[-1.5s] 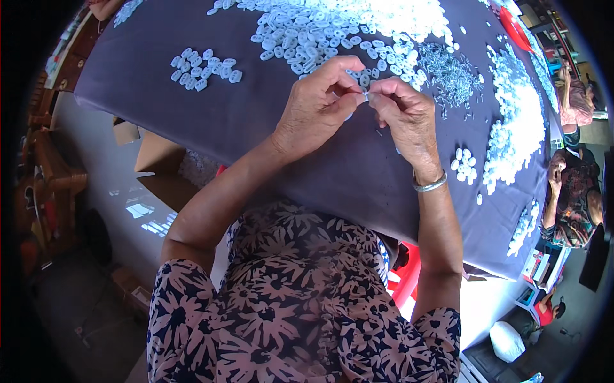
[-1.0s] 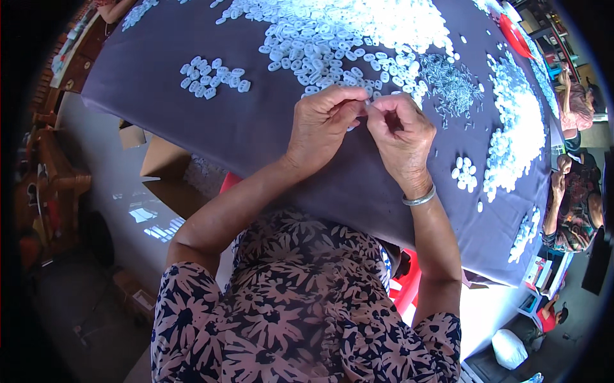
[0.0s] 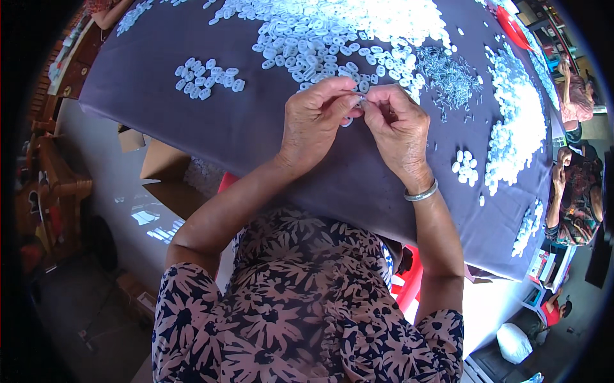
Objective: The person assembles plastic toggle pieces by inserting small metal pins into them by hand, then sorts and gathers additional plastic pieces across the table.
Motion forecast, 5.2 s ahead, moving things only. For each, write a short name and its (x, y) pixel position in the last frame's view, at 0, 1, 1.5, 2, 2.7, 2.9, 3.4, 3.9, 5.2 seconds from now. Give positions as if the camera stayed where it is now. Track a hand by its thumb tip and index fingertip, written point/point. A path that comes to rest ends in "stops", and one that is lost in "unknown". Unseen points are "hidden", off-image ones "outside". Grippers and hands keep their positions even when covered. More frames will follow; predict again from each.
white oval plastic toggle piece: (362, 99) (362, 104) (372, 117) (371, 112) (365, 106) (366, 107) (370, 109) (360, 104) (363, 105)
left hand: (353, 98)/(355, 86) (357, 106)/(363, 80) (367, 120)/(371, 94) (365, 116)/(364, 87) (365, 111)/(355, 82) (363, 111)/(359, 101) (365, 111)/(359, 85) (357, 106)/(355, 82) (357, 107)/(358, 85)
right hand: (370, 99)/(370, 98) (387, 132)/(389, 129) (383, 117)/(384, 116) (377, 105)/(373, 101) (372, 100)/(367, 97) (374, 102)/(369, 97) (414, 86)/(394, 90) (425, 143)/(424, 140) (398, 157)/(404, 145)

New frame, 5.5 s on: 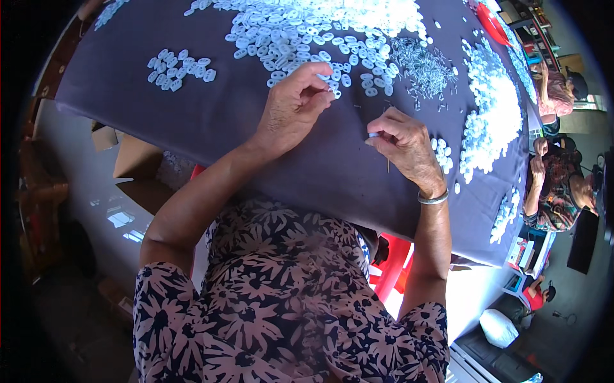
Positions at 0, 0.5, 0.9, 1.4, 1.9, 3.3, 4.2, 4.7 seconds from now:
white oval plastic toggle piece: (336, 94) (337, 93) (342, 95) (343, 101) (343, 105) (341, 99) (341, 114) hidden
white oval plastic toggle piece: (373, 136) (366, 131) (358, 132) (364, 82) (349, 89) (344, 98) (343, 114) hidden
left hand: (330, 96)/(333, 75) (331, 96)/(333, 75) (336, 99)/(340, 76) (339, 104)/(341, 76) (336, 107)/(340, 74) (338, 98)/(338, 74) (336, 106)/(348, 85) (334, 108)/(349, 87)
right hand: (370, 142)/(373, 132) (374, 142)/(376, 126) (364, 135)/(369, 127) (366, 87)/(365, 81) (355, 88)/(351, 83) (343, 109)/(342, 89) (329, 122)/(344, 108) (325, 123)/(344, 118)

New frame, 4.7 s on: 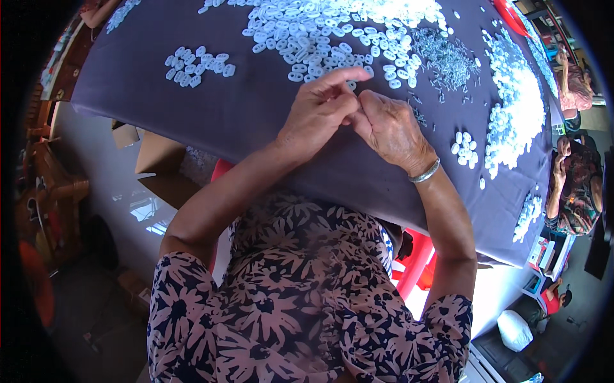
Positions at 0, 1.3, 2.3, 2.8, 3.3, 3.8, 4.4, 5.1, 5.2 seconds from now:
small cluster of white plastic toggles: (196, 65) (182, 65) (183, 58) (174, 59) (169, 65) stops
bunch of loose white plastic pieces: (307, 48) (307, 48) (307, 48) (307, 48) (307, 48) (336, 58) (343, 57) (338, 49) (338, 47)
left hand: (356, 100)/(370, 79) (254, 70)/(245, 42) (227, 64)/(181, 37) (197, 48)/(190, 40) (294, 33)/(274, 2) (344, 43)/(339, 20) (369, 48)/(370, 27) (332, 56)/(337, 39) (350, 74)/(352, 49)
right hand: (347, 116)/(366, 110) (448, 63)/(442, 95) (410, 69)/(415, 95) (404, 72)/(413, 96) (405, 71)/(412, 95) (402, 70)/(409, 90) (393, 78)/(397, 84) (400, 71)/(401, 74) (410, 65)/(408, 63)

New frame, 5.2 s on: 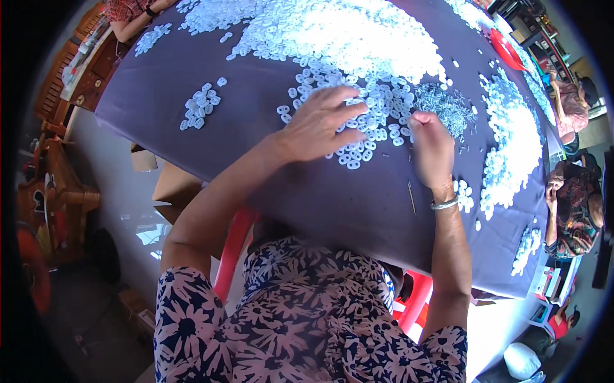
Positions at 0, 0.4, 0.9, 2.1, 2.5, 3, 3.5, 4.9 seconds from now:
bunch of loose white plastic pieces: (351, 115) (342, 105) (337, 93) (363, 132) (364, 132) (370, 131) (357, 123) (363, 117)
left hand: (359, 133)/(361, 110) (367, 160)/(377, 133) (347, 117)/(353, 96) (334, 65)/(331, 40) (334, 55)/(352, 39) (354, 124)/(360, 113) (331, 102)/(339, 91) (368, 161)/(388, 149)
right hand: (412, 122)/(410, 121) (404, 70)/(404, 69) (338, 55)/(345, 43) (330, 131)/(331, 107) (391, 89)/(385, 91) (384, 173)/(382, 157) (387, 128)/(385, 122) (381, 154)/(378, 148)

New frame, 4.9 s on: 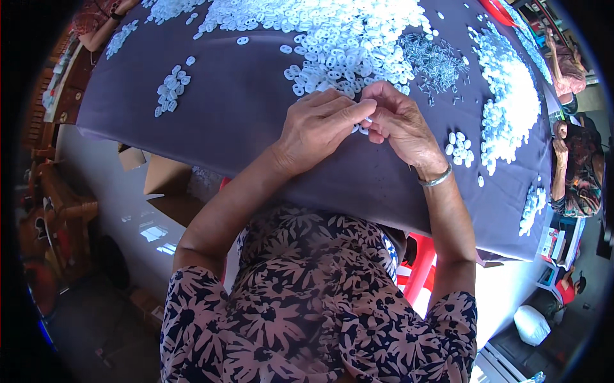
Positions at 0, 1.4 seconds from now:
left hand: (354, 117)/(373, 100) (350, 111)/(358, 95)

